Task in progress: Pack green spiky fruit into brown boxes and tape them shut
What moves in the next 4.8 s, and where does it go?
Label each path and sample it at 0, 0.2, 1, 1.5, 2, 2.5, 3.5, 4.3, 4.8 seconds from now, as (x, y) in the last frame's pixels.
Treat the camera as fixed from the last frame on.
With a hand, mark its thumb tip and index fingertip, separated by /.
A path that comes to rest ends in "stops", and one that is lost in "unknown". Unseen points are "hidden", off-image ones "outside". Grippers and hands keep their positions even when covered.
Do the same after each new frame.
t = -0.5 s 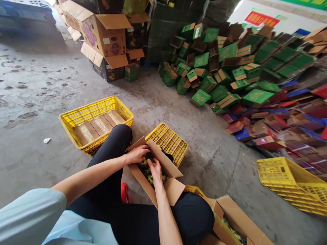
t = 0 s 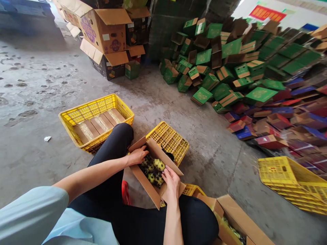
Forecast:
plastic-wrapped bunch of green spiky fruit: (153, 169) (152, 169) (151, 168) (149, 166) (149, 165) (149, 166) (148, 161) (147, 162) (145, 160)
left hand: (143, 159)/(149, 153) (143, 160)/(149, 151) (148, 157)/(150, 152) (149, 160)/(149, 149) (148, 164)/(149, 153) (150, 159)/(150, 151) (152, 152)/(155, 147) (152, 148)/(152, 147) (152, 148)/(152, 147)

